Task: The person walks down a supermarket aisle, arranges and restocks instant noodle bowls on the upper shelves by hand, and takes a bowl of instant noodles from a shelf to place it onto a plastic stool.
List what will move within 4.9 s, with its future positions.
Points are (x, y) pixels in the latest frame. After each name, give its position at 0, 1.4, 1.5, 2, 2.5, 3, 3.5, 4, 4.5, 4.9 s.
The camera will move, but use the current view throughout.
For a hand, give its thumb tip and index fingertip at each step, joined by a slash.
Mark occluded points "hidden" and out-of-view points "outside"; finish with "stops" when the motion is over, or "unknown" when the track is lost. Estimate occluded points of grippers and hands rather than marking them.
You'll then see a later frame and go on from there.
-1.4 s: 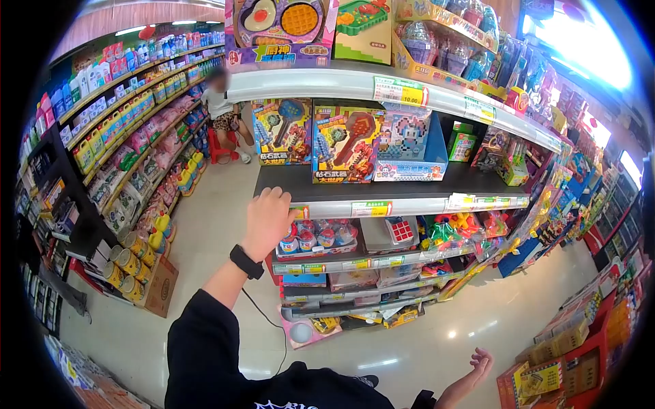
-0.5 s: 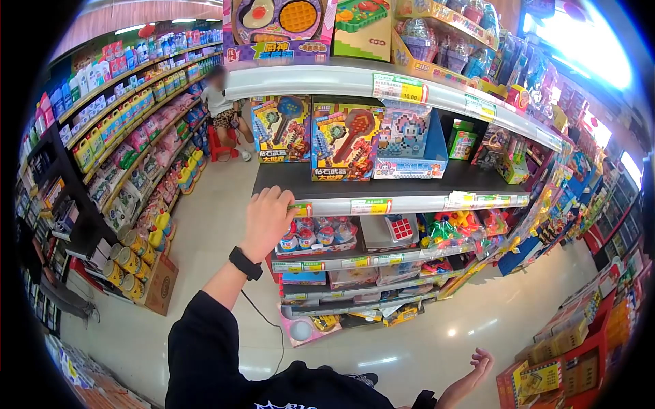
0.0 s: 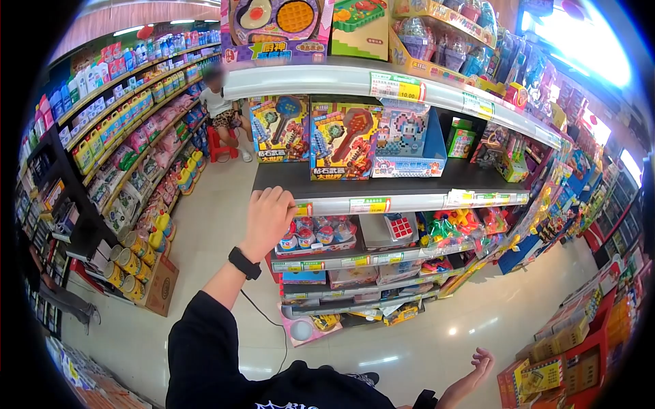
left hand: (293, 208)/(290, 207) (291, 204)/(287, 204) (292, 204)/(288, 203) (292, 203)/(289, 202) (291, 211)/(290, 211) (292, 228)/(294, 208) (303, 250)/(303, 224) (342, 253)/(338, 220) (493, 303)/(493, 278) (537, 298)/(539, 282)
right hand: (488, 359)/(478, 353) (492, 361)/(487, 354) (493, 363)/(486, 355) (495, 364)/(487, 358) (496, 365)/(487, 359) (493, 366)/(485, 360) (497, 370)/(489, 364) (517, 353)/(508, 349) (569, 357)/(564, 354) (581, 344)/(576, 342)

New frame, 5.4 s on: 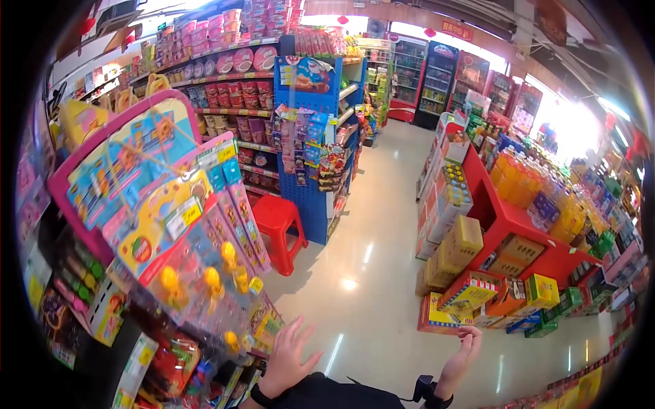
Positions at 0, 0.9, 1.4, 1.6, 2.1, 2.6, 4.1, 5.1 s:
left hand: (321, 353)/(312, 328) (340, 208)/(329, 195) (309, 174)/(299, 165) (286, 163)/(275, 156) (265, 161)/(255, 157) (257, 145)/(249, 141) (173, 149)/(167, 147) (187, 126)/(186, 122)
right hand: (469, 336)/(463, 331) (394, 178)/(390, 178) (361, 155)/(358, 157) (333, 142)/(330, 143) (297, 132)/(296, 133) (283, 133)/(282, 135) (184, 130)/(183, 132) (205, 117)/(204, 117)

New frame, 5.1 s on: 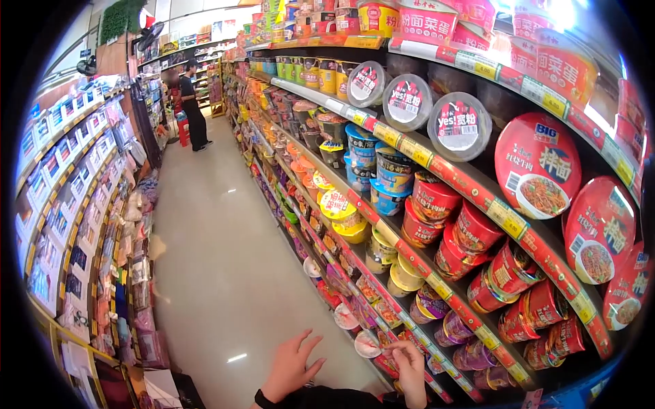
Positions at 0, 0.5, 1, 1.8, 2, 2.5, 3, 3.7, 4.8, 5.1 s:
left hand: (322, 361)/(320, 338) (289, 316)/(288, 294) (266, 297)/(265, 278) (284, 288)/(282, 269) (286, 287)/(284, 267) (284, 288)/(283, 268) (284, 289)/(282, 266) (280, 296)/(286, 274) (263, 293)/(265, 276) (258, 289)/(260, 273)
right hand: (394, 350)/(390, 347) (356, 311)/(352, 308) (326, 287)/(321, 288) (347, 275)/(343, 273) (351, 273)/(346, 271) (357, 270)/(352, 270) (364, 281)/(359, 277) (360, 300)/(352, 298) (341, 292)/(337, 289) (344, 285)/(341, 284)

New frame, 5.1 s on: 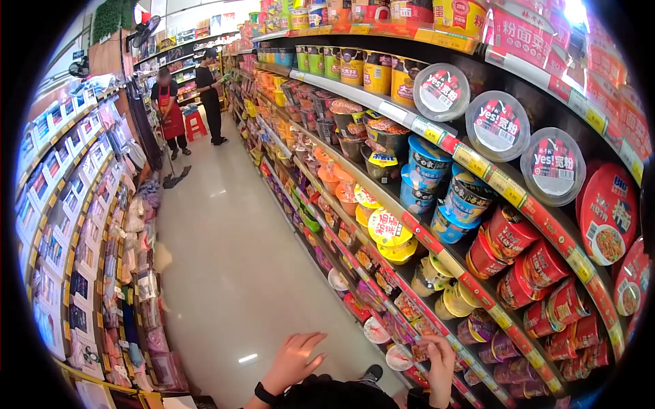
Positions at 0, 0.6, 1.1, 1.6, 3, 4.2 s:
left hand: (325, 355)/(325, 336) (317, 354)/(306, 327) (323, 368)/(313, 334) (328, 369)/(318, 336) (330, 358)/(320, 329) (340, 226)/(333, 210)
right hand: (431, 342)/(424, 339) (460, 330)/(436, 327) (465, 340)/(439, 339) (468, 342)/(444, 345) (456, 328)/(447, 329) (396, 204)/(381, 216)

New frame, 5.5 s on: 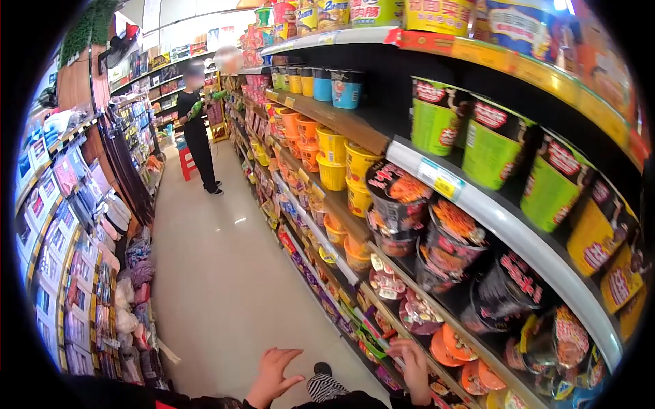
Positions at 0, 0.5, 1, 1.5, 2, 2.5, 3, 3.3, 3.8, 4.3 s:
left hand: (308, 377)/(299, 351) (229, 270)/(222, 258) (171, 209)/(172, 204) (161, 185)/(163, 179) (153, 166)/(154, 163) stops
right hand: (404, 345)/(393, 345) (289, 239)/(287, 238) (222, 193)/(223, 194) (201, 165)/(203, 167) (180, 148)/(183, 145) (167, 150)/(170, 150) stops

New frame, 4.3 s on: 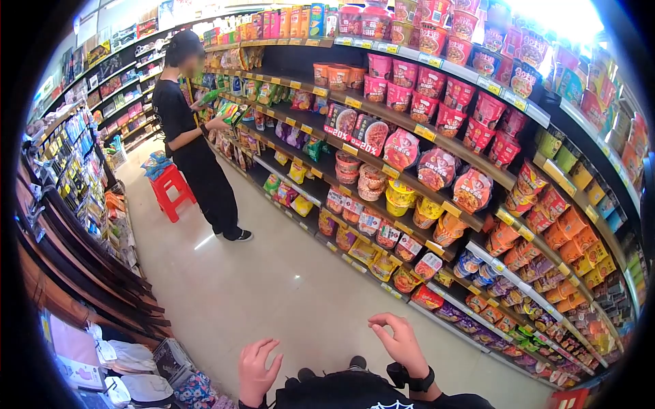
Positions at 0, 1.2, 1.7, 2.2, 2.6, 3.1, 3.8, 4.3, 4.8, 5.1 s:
left hand: (280, 357)/(276, 344) (275, 358)/(270, 346) (280, 359)/(274, 347) (281, 360)/(277, 347) (277, 361)/(273, 347) (278, 363)/(275, 348) (366, 384)/(369, 373) outside/(507, 406) outside/(555, 407) unknown

